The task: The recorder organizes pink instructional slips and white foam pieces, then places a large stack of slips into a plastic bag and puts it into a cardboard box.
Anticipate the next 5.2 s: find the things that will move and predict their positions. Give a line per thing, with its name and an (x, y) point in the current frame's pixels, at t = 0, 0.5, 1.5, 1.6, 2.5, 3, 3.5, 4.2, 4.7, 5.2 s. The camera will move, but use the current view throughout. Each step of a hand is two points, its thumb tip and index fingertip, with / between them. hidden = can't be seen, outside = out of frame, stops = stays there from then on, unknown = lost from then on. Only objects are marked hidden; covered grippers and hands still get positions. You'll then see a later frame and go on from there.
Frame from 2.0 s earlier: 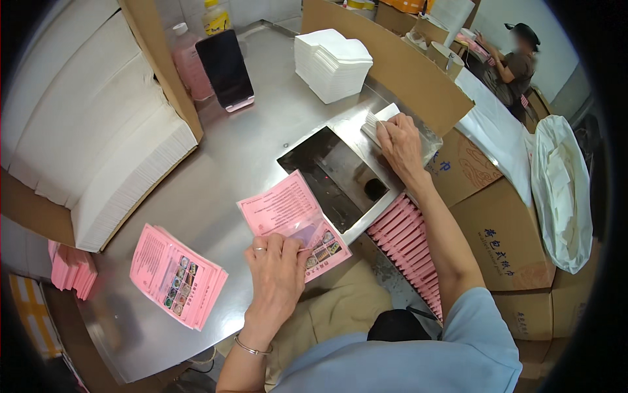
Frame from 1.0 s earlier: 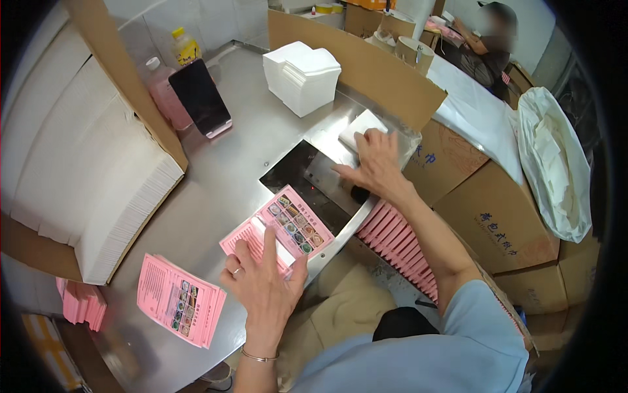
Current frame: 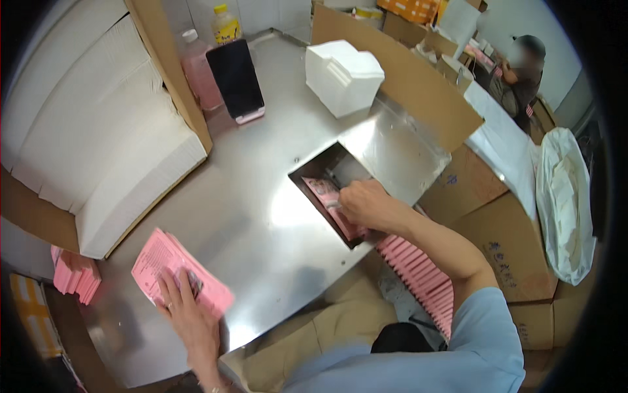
pink printed tissue sleeve: (334, 206) (360, 199) hidden hidden hidden hidden hidden hidden hidden hidden
pink printed tissue sleeve: (180, 275) (179, 273) (206, 258) (234, 250) (280, 255) (281, 256) (281, 252) (309, 257) (294, 247) (300, 240)
stack of white folded tissues: (355, 79) (343, 95) (384, 132) stops
small bundle of white tissues: hidden hidden (395, 112) (395, 112) (385, 115) (392, 110) (372, 91) (301, 241) (290, 247) (300, 241)
left hand: (187, 298)/(169, 271) (181, 293)/(172, 291) (212, 294)/(210, 282) (240, 289)/(240, 276) (278, 272)/(270, 273) (286, 273)/(277, 273) (287, 271)/(279, 269) (311, 282)/(297, 262) (306, 275)/(276, 246) (311, 267)/(294, 244)
right hand: (344, 205)/(351, 204) (319, 70)/(327, 78) (384, 127)/(392, 124) (384, 128)/(392, 128) (372, 128)/(388, 132) (392, 123)/(396, 129) (368, 114)/(367, 103) (303, 254)/(289, 235) (344, 202)/(343, 180) (390, 137)/(388, 126)

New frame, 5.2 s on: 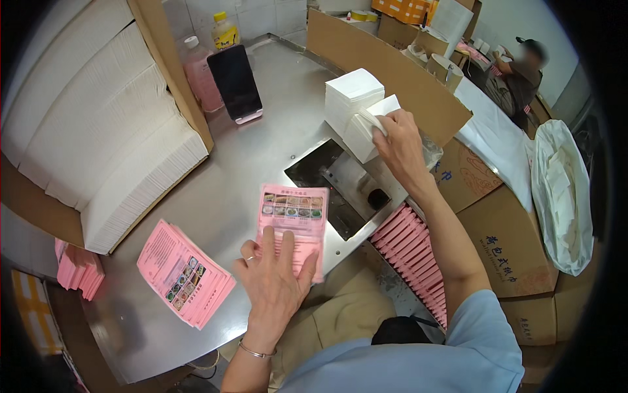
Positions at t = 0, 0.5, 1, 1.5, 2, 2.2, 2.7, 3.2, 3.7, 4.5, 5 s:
pink printed tissue sleeve: (292, 232) (292, 216) (355, 188) hidden hidden hidden hidden hidden hidden hidden hidden
pink printed tissue sleeve: (182, 272) (182, 272) (177, 271) (306, 236) (277, 245) (279, 242) (307, 245) (310, 205) (359, 183) hidden hidden
pink printed tissue sleeve: hidden hidden hidden (184, 279) (184, 279) (184, 279) (184, 279) (184, 279) (180, 277) (280, 237) (302, 245)
small bundle of white tissues: hidden (381, 118) (381, 115) (325, 173) (279, 235) (287, 253) (320, 245) hidden hidden hidden hidden
small bundle of white tissues: hidden hidden hidden hidden hidden hidden (379, 122) (307, 195) hidden hidden hidden
small bundle of white tissues: hidden hidden hidden hidden hidden hidden hidden (381, 123) (382, 118) (283, 228) (300, 252)
left hand: (304, 258)/(286, 235) (309, 268)/(296, 221) (182, 292)/(175, 285) (311, 271)/(305, 242) (287, 260)/(266, 236) (287, 251)/(264, 228) (300, 269)/(297, 244) (281, 269)/(263, 231) (173, 297)/(162, 283) (312, 267)/(284, 229) (306, 269)/(284, 244)
right hand: (377, 132)/(375, 121) (300, 226)/(293, 212) (370, 140)/(371, 127) (345, 203)/(331, 183) (315, 196)/(320, 181) (348, 140)/(356, 138) (368, 155)/(358, 130) (311, 200)/(307, 192) (364, 139)/(371, 134) (300, 264)/(293, 254) (374, 140)/(376, 137)

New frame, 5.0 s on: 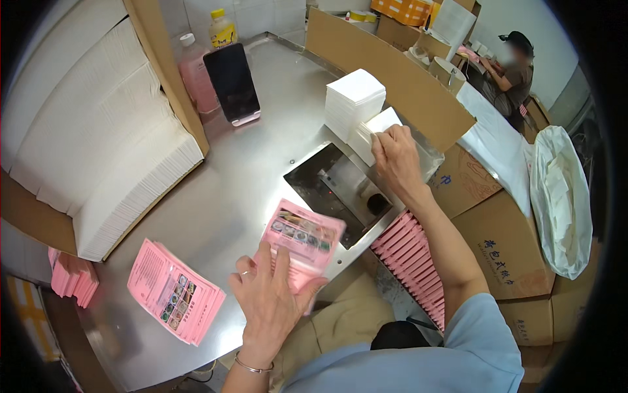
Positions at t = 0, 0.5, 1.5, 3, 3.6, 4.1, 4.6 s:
pink printed tissue sleeve: (299, 252) (295, 241) (337, 205) hidden hidden hidden hidden
clear plastic bag: (496, 136) (496, 136) (490, 140) (195, 268) (187, 244) (188, 257) (189, 237)
left hand: (305, 278)/(282, 253) (310, 280)/(285, 237) (160, 302)/(143, 284) (185, 311)/(159, 284) (180, 274)/(163, 252) (202, 288)/(196, 280) (163, 304)/(142, 286)
right hand: (373, 145)/(375, 141) (301, 264)/(289, 247) (462, 126)/(463, 126) (219, 311)/(210, 307) (224, 256)/(211, 212) (241, 261)/(229, 240) (291, 180)/(278, 157)

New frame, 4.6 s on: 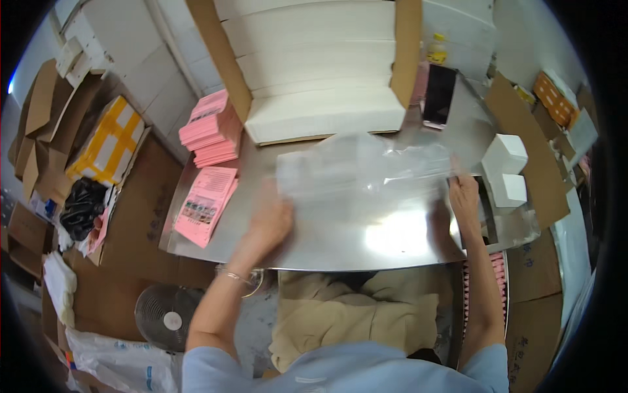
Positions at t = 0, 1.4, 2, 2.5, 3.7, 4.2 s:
clear plastic bag: (363, 172) (352, 130) stops
row of pink tissue packs: (462, 347) (462, 347) (462, 347) (461, 359) (465, 364) (463, 357)
left hand: (293, 207)/(287, 182) (384, 248)/(392, 245) (431, 392)/(448, 390) outside/(467, 384) (467, 339)/(484, 308) (465, 332)/(482, 301)
right hand: (449, 183)/(447, 163) (487, 384)/(498, 381) outside outside outside outside

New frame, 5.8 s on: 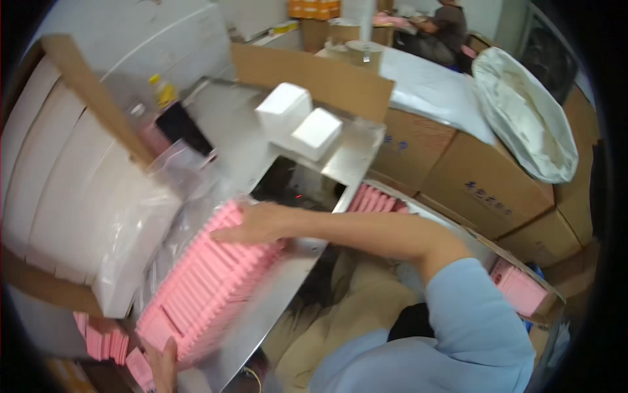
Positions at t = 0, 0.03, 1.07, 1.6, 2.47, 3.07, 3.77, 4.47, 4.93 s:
clear plastic bag: (167, 226) (167, 226) (198, 268) (213, 239) (202, 263) stops
row of pink tissue packs: (206, 283) (210, 278) (185, 265) (183, 248) stops
row of pink tissue packs: (518, 287) (518, 287) (518, 287) (518, 287) (482, 278) (464, 263) (453, 255) (444, 252) (448, 251)
tape roll: hidden hidden hidden hidden (516, 301) (504, 287) (495, 282) stops
left hand: (169, 338)/(147, 323) (168, 334)/(148, 320) (171, 362)/(161, 362) (203, 340)/(172, 336) (448, 303)/(452, 264) (424, 261)/(432, 236) (452, 285)/(466, 259) (432, 268)/(427, 241) (401, 240)/(383, 211)
right hand: (216, 240)/(255, 222) (216, 236)/(250, 213) (255, 224)/(265, 221) (290, 243)/(286, 197) (513, 288)/(519, 287) (496, 278)/(495, 276) (466, 274)/(494, 269) stops

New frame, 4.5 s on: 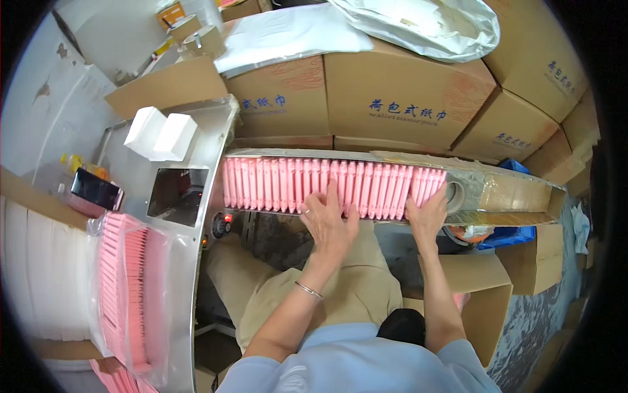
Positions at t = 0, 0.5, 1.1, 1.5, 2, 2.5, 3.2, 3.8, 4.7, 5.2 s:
clear plastic bag: (128, 293) (128, 293) (128, 293) (128, 293) (128, 293) (128, 293) (154, 314) (132, 294) (88, 295) (102, 296)
row of pink tissue packs: (123, 290) (123, 290) (123, 290) (123, 290) (123, 290) (123, 290) (129, 302) (110, 282) (132, 305) (142, 306)
row of pink tissue packs: (353, 189) (355, 186) (339, 190) (361, 192) (215, 305) (143, 303) (171, 317) (142, 296) (77, 302) (79, 296)
left hand: (353, 210)/(332, 184) (295, 197)/(263, 178) (303, 198)/(262, 166) (313, 209)/(277, 174) (218, 351)/(170, 351) (159, 355)/(151, 359) (201, 373)/(190, 376) (181, 382)/(178, 377) (46, 332)/(56, 332) (57, 348)/(65, 341)
right hand: (410, 198)/(446, 181) (412, 197)/(447, 180) (381, 199)/(426, 172) (399, 206)/(435, 179) (286, 285)/(286, 216) (159, 268)/(157, 227) (194, 228)/(181, 211) (190, 194)/(202, 184) (71, 286)/(68, 275) (70, 277)/(70, 276)

